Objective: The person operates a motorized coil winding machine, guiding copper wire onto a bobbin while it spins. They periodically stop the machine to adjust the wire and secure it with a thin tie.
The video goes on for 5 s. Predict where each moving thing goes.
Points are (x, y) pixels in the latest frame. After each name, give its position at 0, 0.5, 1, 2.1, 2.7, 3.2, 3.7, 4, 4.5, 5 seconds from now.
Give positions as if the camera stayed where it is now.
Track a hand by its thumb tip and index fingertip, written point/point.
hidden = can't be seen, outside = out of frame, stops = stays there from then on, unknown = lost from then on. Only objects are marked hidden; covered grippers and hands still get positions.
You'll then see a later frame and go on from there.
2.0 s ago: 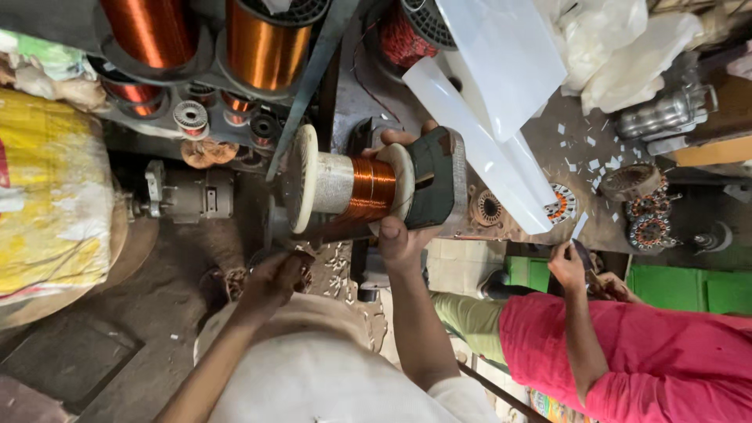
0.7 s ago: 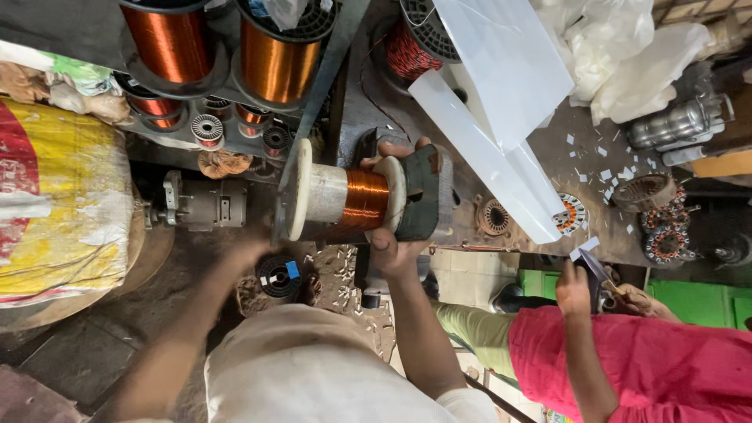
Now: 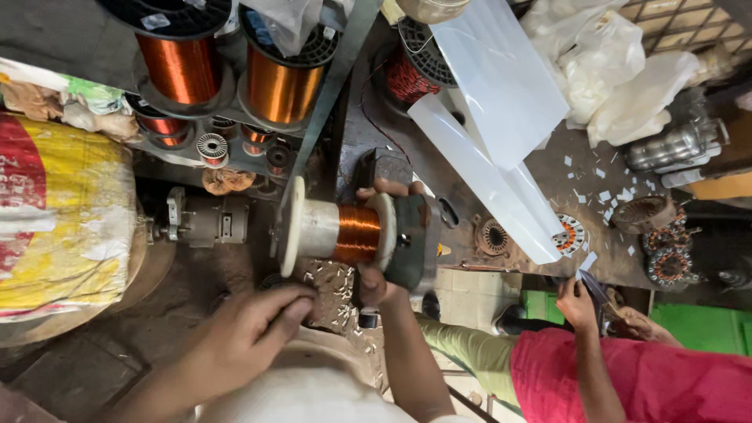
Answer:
winding arm with two bobbins and copper coil: (358, 233) (360, 238) (355, 249) (332, 278) (344, 239) (317, 225) (302, 200) (269, 209) (264, 219) (308, 220)
left hand: (307, 307)/(316, 298) (296, 196)/(303, 199) (310, 334)/(309, 319) (301, 387)/(310, 366) (285, 365)/(290, 321) (253, 291)/(267, 272) (289, 279)/(280, 267) (262, 286)/(258, 278) (263, 289)/(257, 271) (287, 288)/(275, 269)
right hand: (367, 271)/(419, 179) (369, 278)/(418, 189) (411, 242)/(405, 209) (353, 355)/(378, 318) (310, 363)/(362, 318) (301, 358)/(302, 341) (374, 349)/(364, 332) (470, 206)/(468, 197) (382, 111)/(383, 103) (410, 60)/(420, 44)

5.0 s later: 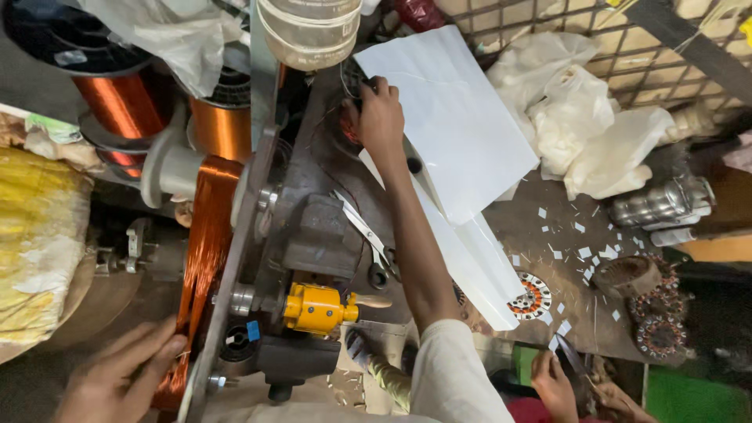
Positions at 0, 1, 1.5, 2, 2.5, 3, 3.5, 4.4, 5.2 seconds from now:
winding arm with two bobbins and copper coil: (217, 270) hidden hidden (207, 237) (208, 256) (202, 275) (193, 291) (178, 312) (183, 307)
thin white tie string: (345, 76) (345, 76) (368, 68) (361, 100) (378, 136) (298, 244) (142, 356) (150, 316) (113, 348)
right hand: (347, 103)/(359, 88) (426, 75)/(429, 58) (444, 57)/(445, 54) (418, 84)/(417, 77) (416, 151)/(418, 143) (339, 345)/(315, 321) (187, 355)/(161, 336) (181, 363)/(147, 329) (174, 362)/(151, 346)

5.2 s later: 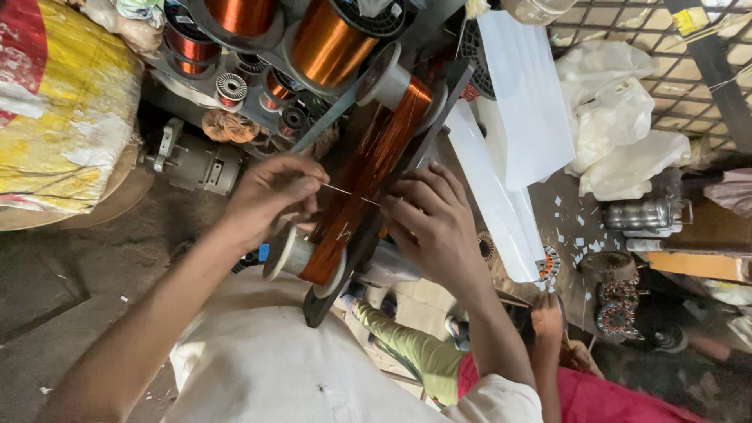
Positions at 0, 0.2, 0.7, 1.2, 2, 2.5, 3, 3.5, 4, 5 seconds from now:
thin white tie string: (350, 194) (348, 191) (335, 195) (374, 195) (361, 185) (380, 172) (380, 188) (360, 181) (364, 183) (368, 175)
left hand: (315, 187)/(318, 176) (305, 190)/(306, 177) (309, 195)/(307, 192) (363, 203)/(370, 188) (343, 207)/(345, 189) (366, 178)/(374, 165) (369, 204)/(372, 182) (349, 192)/(342, 180) (337, 195)/(336, 184) (351, 188)/(357, 173)
right hand: (388, 216)/(382, 198) (388, 214)/(385, 196) (358, 202)/(359, 187) (373, 220)/(378, 199) (378, 192)/(381, 173) (378, 210)/(381, 177) (388, 199)/(389, 180) (379, 195)/(377, 175) (385, 196)/(384, 175) (384, 179)/(376, 146)

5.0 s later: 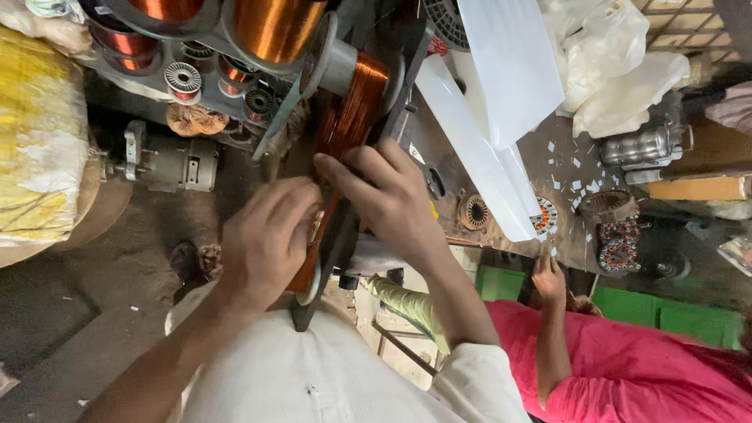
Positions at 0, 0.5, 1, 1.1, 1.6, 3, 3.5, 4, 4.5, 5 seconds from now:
black-handled scissors: (428, 172) (428, 172) (428, 172) (428, 172) (428, 172) (428, 172) (428, 172) (408, 164) (469, 219) (311, 380)
thin white tie string: (322, 188) (327, 196) (335, 192) (335, 193) (337, 184) (327, 189) (344, 202) (311, 221) (313, 220) (324, 225)
left hand: (308, 203)/(311, 186) (320, 219)/(324, 201) (325, 198)/(330, 173) (325, 199)/(330, 178) (332, 199)/(325, 179) (308, 217)/(299, 189) (319, 216)/(316, 201) (270, 250)/(252, 257) (268, 254)/(252, 262) (278, 264)/(269, 249)
right hand: (341, 189)/(322, 157) (344, 213)/(336, 191) (344, 205)/(345, 192) (343, 204)/(345, 191) (347, 192)/(352, 180) (363, 213)/(359, 198) (446, 167)/(448, 160) (415, 196)/(421, 181) (457, 256)/(463, 242) outside/(289, 412)

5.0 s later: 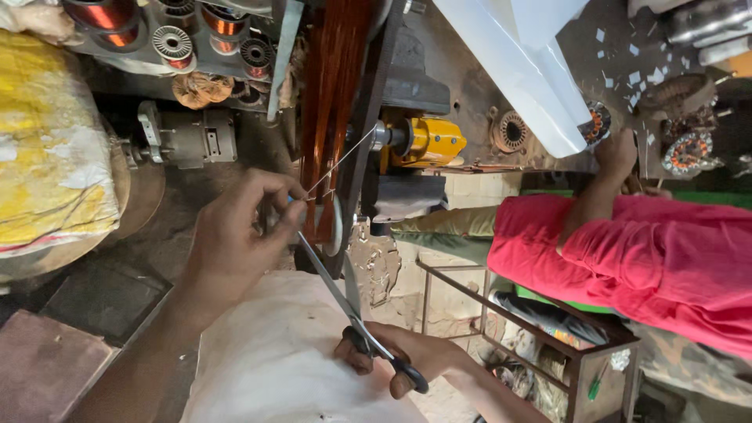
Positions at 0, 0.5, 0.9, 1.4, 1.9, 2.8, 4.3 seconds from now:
black-handled scissors: (356, 320) (304, 239) (316, 277) (568, 132) (445, 101) (458, 115) (458, 115)
thin white tie string: (341, 160) (338, 142) (321, 152) (459, 63) outside stops
left hand: (300, 210)/(288, 194) (294, 208)/(281, 195) (300, 196)/(281, 191) (494, 175)/(502, 165) (431, 199)/(431, 188) (309, 210)/(299, 193) (252, 260)/(256, 211)
right hand: (403, 391)/(343, 351) (309, 315)/(271, 267) (328, 363)/(302, 298) (510, 162)/(542, 147) (462, 130)/(469, 110) (329, 258)/(329, 215) (353, 278)/(350, 250)

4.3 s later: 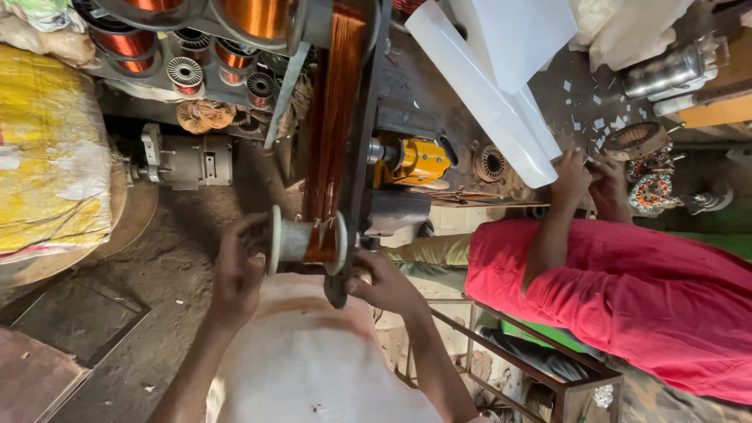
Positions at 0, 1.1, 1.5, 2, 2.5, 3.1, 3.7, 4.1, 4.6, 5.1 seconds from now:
winding arm with two bobbins and copper coil: (335, 141) (344, 276) (351, 144) (366, 198) (385, 204) (333, 112) (347, 138) (354, 194) (355, 100) (346, 95)
left hand: (253, 261)/(259, 218) (372, 287)/(313, 283) (290, 277)/(249, 264) (405, 220)/(325, 194) (413, 226)/(343, 202) (280, 173)/(267, 146) (298, 275)/(309, 269) (300, 259)/(306, 257) (301, 228)/(304, 229) (296, 250)/(299, 248)
right hand: (343, 288)/(342, 264) (384, 311)/(329, 280) (444, 68)/outside (469, 190)/(336, 137) (470, 226)/(362, 167) (454, 148)/(425, 149) (334, 250)/(329, 221) (405, 280)/(369, 251) (448, 191)/(442, 165) (427, 194)/(434, 188)

